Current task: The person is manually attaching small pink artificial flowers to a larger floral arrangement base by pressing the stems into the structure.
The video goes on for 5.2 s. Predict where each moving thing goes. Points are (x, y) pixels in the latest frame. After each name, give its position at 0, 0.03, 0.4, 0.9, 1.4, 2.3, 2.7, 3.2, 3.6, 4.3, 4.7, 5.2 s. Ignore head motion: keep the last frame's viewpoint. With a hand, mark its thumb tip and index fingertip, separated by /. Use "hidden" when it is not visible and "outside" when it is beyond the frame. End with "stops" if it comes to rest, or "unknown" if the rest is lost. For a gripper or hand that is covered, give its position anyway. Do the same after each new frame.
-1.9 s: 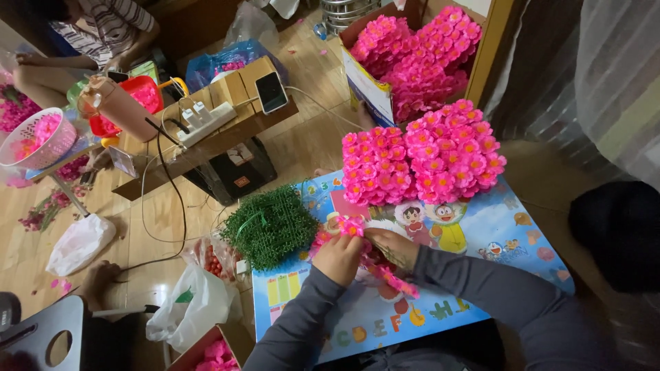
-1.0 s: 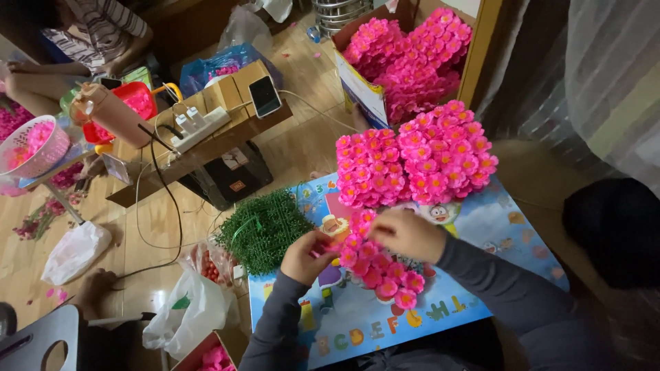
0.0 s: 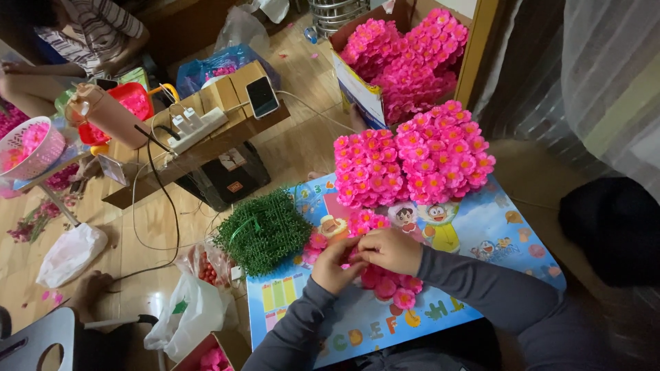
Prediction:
partly filled pink flower panel: (384, 270) (384, 270) (381, 264) (373, 268) (370, 268) (366, 270) (367, 272) (366, 271) (376, 267) stops
small pink flower: hidden hidden hidden hidden hidden (316, 242) (316, 242) (316, 242) (317, 243) (342, 255) (347, 257) (355, 257)
left hand: (369, 266)/(358, 236) (368, 264)/(357, 239) (353, 255)/(346, 251) (356, 253)/(355, 249) (356, 255)/(356, 251) (360, 257)/(353, 253) (366, 263)/(358, 259) (359, 259)/(358, 255) (312, 243)/(315, 232) (349, 244)/(342, 244) (362, 266)/(342, 228) (361, 266)/(354, 255)
right hand: (359, 256)/(363, 258) (360, 255)/(363, 257) (384, 236)/(387, 231) (375, 246)/(372, 233) (368, 247)/(366, 237) (371, 256)/(367, 254) (369, 259)/(371, 258) (361, 260)/(367, 263) (403, 233)/(403, 235) (353, 255)/(355, 254) (359, 256)/(363, 251) (364, 264)/(366, 260)

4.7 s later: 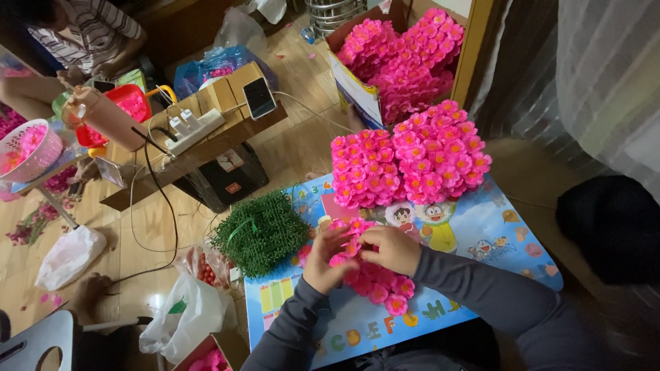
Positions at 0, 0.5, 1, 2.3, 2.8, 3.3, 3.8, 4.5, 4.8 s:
partly filled pink flower panel: (375, 272) (375, 271) (372, 270) (358, 285) (360, 285) (359, 282) (358, 276) (362, 278) (366, 277)
left hand: (360, 266)/(341, 228) (360, 266)/(353, 256) (358, 258)/(354, 251) (357, 260)/(357, 257) (358, 259)/(360, 258) (354, 262)/(363, 259) (350, 249)/(346, 248) (355, 255)/(351, 240) (355, 256)/(347, 221)
right hand: (357, 256)/(362, 251) (363, 264)/(365, 260) (383, 250)/(383, 243) (368, 260)/(371, 260) (372, 254)/(370, 256) (370, 254)/(366, 261) (364, 240)/(366, 251) (360, 248)/(365, 253) (366, 238)/(374, 243)

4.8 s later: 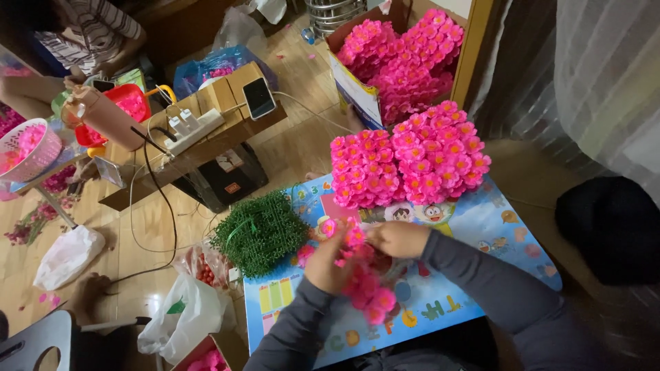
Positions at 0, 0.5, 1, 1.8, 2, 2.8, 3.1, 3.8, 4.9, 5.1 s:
partly filled pink flower panel: (365, 276) (365, 264) (370, 271) (370, 262) (359, 266) stops
small pink flower: (328, 227) (330, 227) (334, 252) (349, 250) hidden hidden hidden hidden hidden hidden
left hand: (353, 255)/(346, 220) (334, 232)/(329, 228) (356, 251)/(346, 237) (355, 256)/(349, 249) (358, 259)/(359, 253) (354, 258)/(356, 254) (353, 253)/(350, 249) (352, 258)/(347, 247) (355, 251)/(346, 245) (359, 254)/(350, 245)
right hand: (365, 237)/(373, 242) (371, 225)/(367, 221) (360, 242)/(362, 243) (399, 263)/(419, 252) (383, 257)/(382, 253) (371, 237)/(372, 235) (366, 246)/(358, 236) (364, 253)/(362, 253) (355, 249)/(347, 247) (359, 248)/(354, 232)

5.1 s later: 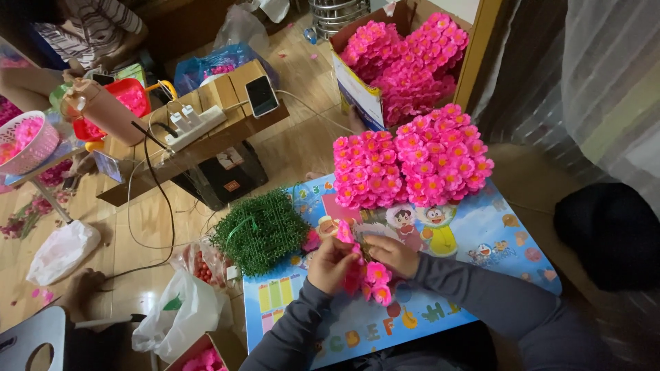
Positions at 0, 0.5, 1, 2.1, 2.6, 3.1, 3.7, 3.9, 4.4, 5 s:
small pink flower: (310, 240) (310, 240) (317, 249) (358, 259) (363, 269) (369, 256) hidden hidden hidden hidden
left hand: (363, 256)/(354, 247) (372, 258)/(361, 233) (310, 238)/(308, 236) (355, 253)/(354, 247) (370, 279)/(365, 239) (356, 261)/(359, 252) (350, 252)/(349, 249) (355, 254)/(352, 250) stops
right hand: (361, 250)/(356, 234) (370, 249)/(362, 246) (402, 235)/(392, 230) (362, 257)/(363, 250) (365, 270)/(367, 267) (368, 262)/(368, 255) (372, 247)/(370, 242) (372, 247)/(361, 241) (366, 242)/(359, 240) (368, 255)/(366, 252)

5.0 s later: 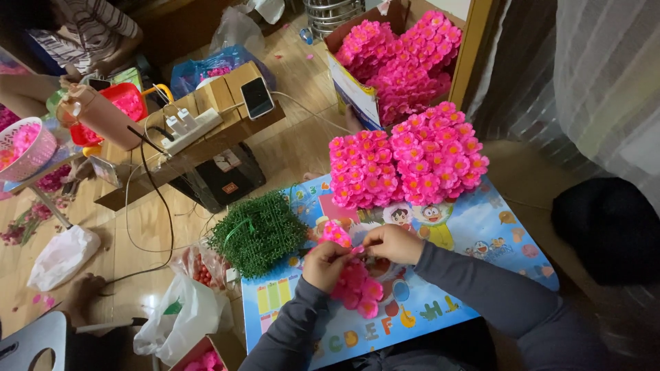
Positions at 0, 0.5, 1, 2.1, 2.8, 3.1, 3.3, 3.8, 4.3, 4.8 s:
left hand: (352, 254)/(348, 251) (356, 265)/(355, 263) (353, 255)/(350, 250) (355, 261)/(353, 257) (354, 265)/(354, 261) (352, 263)/(351, 259) (353, 265)/(350, 261) (355, 262)/(351, 260) (350, 263)/(353, 263) (350, 253)/(349, 255)
right hand: (364, 254)/(362, 250) (373, 264)/(374, 263) (367, 253)/(365, 254) (374, 264)/(370, 256) (370, 266)/(368, 262) (368, 267)/(364, 262) (369, 267)/(366, 263) (361, 259)/(360, 262) (367, 253)/(366, 260) (365, 245)/(363, 246)

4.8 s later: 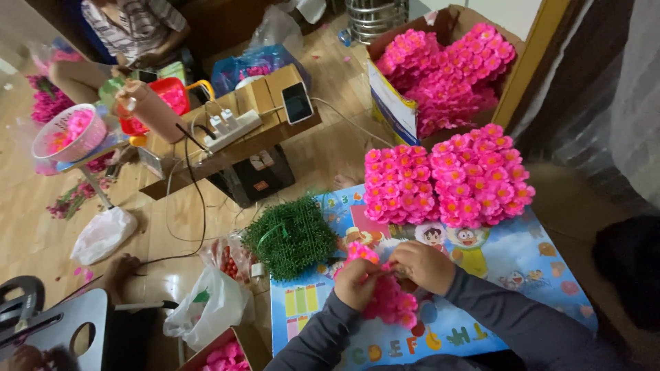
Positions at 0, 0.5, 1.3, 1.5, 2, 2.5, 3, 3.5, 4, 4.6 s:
partly filled pink flower panel: (383, 286) (384, 287) (378, 276) (381, 273) (378, 273) (381, 273) (365, 272) stops
left hand: (379, 272)/(378, 274) (378, 268)/(373, 272) (378, 266)/(375, 251) (380, 263)/(373, 255) (386, 275)/(380, 258) (380, 276)/(383, 272) (252, 329)/(280, 319) outside (233, 361)/(226, 357) outside
right hand: (395, 265)/(392, 266) (388, 263)/(385, 268) (394, 262)/(386, 245) (400, 262)/(393, 246) (397, 265)/(390, 263) (397, 266)/(388, 263) (422, 230)/(420, 244) (385, 306)/(366, 277) (352, 296)/(336, 266) (386, 247)/(378, 233)

